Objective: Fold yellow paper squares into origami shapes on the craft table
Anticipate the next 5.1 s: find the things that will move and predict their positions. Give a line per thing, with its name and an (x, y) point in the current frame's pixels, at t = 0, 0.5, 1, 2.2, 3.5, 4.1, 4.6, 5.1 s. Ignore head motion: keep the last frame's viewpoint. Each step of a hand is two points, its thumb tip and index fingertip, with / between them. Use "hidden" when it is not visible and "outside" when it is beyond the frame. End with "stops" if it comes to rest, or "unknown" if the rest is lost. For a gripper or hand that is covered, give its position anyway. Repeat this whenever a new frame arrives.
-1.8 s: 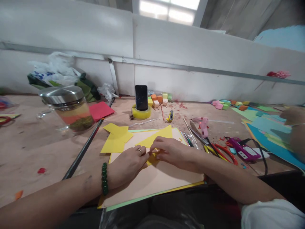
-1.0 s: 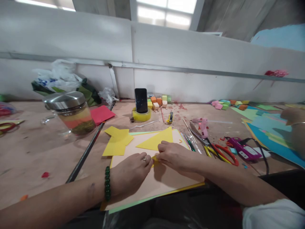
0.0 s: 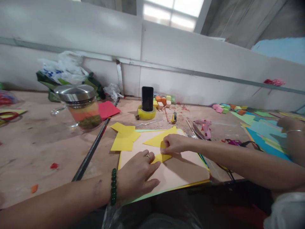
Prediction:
folded yellow origami paper: (161, 158) (162, 157) (160, 158) (157, 161) (161, 159) (159, 151) stops
left hand: (156, 180)/(155, 173) (161, 198)/(158, 166) (160, 197)/(159, 171) (161, 196)/(157, 172) (159, 172)/(159, 170) (156, 152)/(154, 160) (150, 152)/(156, 146) (152, 165)/(152, 170)
right hand: (162, 153)/(168, 150) (162, 148)/(168, 148) (162, 152)/(166, 151) (153, 161)/(159, 157) (164, 161)/(162, 156) (158, 147)/(162, 149) (159, 149)/(158, 145) (159, 157)/(160, 147)

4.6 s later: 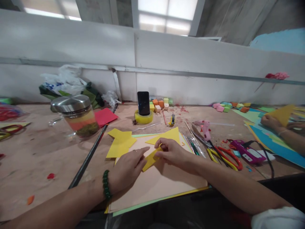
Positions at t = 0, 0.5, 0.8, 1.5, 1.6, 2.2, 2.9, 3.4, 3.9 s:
folded yellow origami paper: (151, 160) (152, 158) (152, 160) (151, 153) (151, 154) (150, 156) (151, 157) (152, 158) (154, 156)
left hand: (145, 158)/(152, 152) (147, 172)/(147, 177) (143, 176)/(141, 183) (142, 159)/(142, 164) (143, 160)/(141, 167) (144, 166)/(143, 169) (146, 168)/(145, 172) (147, 168)/(146, 175) (146, 164)/(152, 162)
right hand: (155, 154)/(155, 151) (155, 163)/(156, 152) (164, 157)/(160, 150) (159, 154)/(160, 159) (159, 157)/(160, 161) (155, 156)/(153, 151) (154, 155)/(150, 148) (154, 154)/(153, 152) (159, 147)/(154, 141)

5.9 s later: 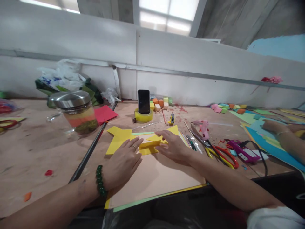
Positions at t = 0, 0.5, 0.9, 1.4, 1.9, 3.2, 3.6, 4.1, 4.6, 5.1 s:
folded yellow origami paper: (150, 147) (152, 145) (149, 153) (149, 156) (148, 159) (147, 152) (148, 150) (150, 152) (151, 149) (149, 150)
left hand: (141, 156)/(138, 161) (148, 158)/(150, 154) (146, 150)/(144, 157) (141, 161)/(150, 145) (143, 158)/(144, 160) (141, 153)/(145, 143) (146, 161)/(144, 165) (138, 168)/(133, 176) (147, 157)/(145, 158) (146, 159)/(154, 147)
right hand: (159, 144)/(157, 140) (157, 158)/(149, 157) (159, 151)/(152, 151) (156, 157)/(155, 158) (154, 160)/(156, 162) (155, 149)/(150, 144) (154, 157)/(153, 160) (164, 154)/(167, 160) (151, 156)/(161, 152) (156, 155)/(159, 146)

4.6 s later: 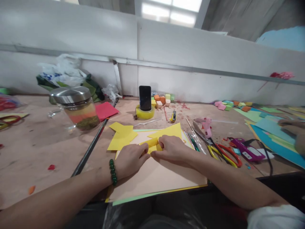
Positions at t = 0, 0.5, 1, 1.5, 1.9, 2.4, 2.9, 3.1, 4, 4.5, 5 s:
folded yellow origami paper: (152, 146) (150, 147) (149, 149) (144, 158) (145, 160) (151, 152) (148, 155) (149, 153) (151, 146) (156, 148) (156, 148)
left hand: (148, 154)/(146, 155) (147, 155)/(155, 144) (143, 163)/(140, 168) (133, 148)/(137, 150) (140, 146)/(141, 151) (145, 149)/(151, 144) (153, 149)/(151, 159) (152, 147)/(155, 151) (141, 141)/(146, 130) (139, 152)/(146, 151) (141, 153)/(153, 151)
right hand: (152, 152)/(162, 149) (157, 152)/(161, 143) (162, 149)/(162, 141) (167, 141)/(165, 142) (156, 144)/(157, 144) (155, 149)/(150, 142) (153, 156)/(150, 149) (151, 155)/(151, 148) (165, 145)/(156, 147) (163, 149)/(160, 149) (162, 149)/(155, 146)

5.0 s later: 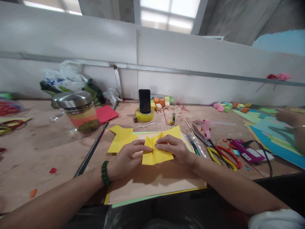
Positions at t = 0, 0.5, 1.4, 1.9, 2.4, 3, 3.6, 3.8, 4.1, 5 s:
folded yellow origami paper: (155, 150) (153, 145) (152, 145) (150, 140) (149, 141) (148, 142) (149, 145) stops
left hand: (141, 155)/(153, 153) (149, 155)/(152, 150) (149, 156)/(154, 148) (148, 149)/(145, 149) (149, 146)/(143, 131) (151, 151)/(149, 143) (152, 150)/(148, 149) (151, 150)/(147, 152) (151, 151)/(147, 151) (151, 146)/(148, 151)
right hand: (162, 151)/(155, 148) (160, 153)/(155, 151) (160, 155)/(154, 150) (158, 147)/(158, 139) (154, 148)/(154, 143) (153, 150)/(154, 143) (153, 151)/(152, 143) (152, 149)/(152, 142) (153, 148)/(152, 141) (152, 151)/(151, 143)

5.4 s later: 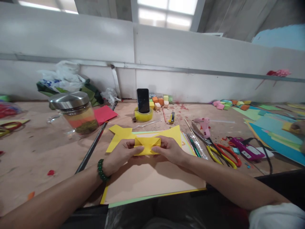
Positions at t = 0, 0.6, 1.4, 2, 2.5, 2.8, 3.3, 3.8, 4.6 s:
folded yellow origami paper: (147, 146) (148, 148) (149, 145) (147, 145) (148, 145) (148, 146) (148, 146) (150, 150) (156, 160)
left hand: (149, 147)/(147, 150) (149, 150)/(147, 148) (148, 146)/(146, 149) (149, 149)/(147, 146) (148, 149)/(147, 149) (145, 148)/(146, 144) (141, 144)/(143, 149) (150, 153)/(146, 155) (154, 171)/(146, 176)
right hand: (150, 150)/(149, 144) (152, 147)/(152, 149) (150, 150)/(153, 153) (150, 151)/(149, 148) (150, 150)/(151, 148) (153, 148)/(148, 144) (159, 150)/(150, 148) (159, 149)/(149, 146) (156, 169)/(159, 170)

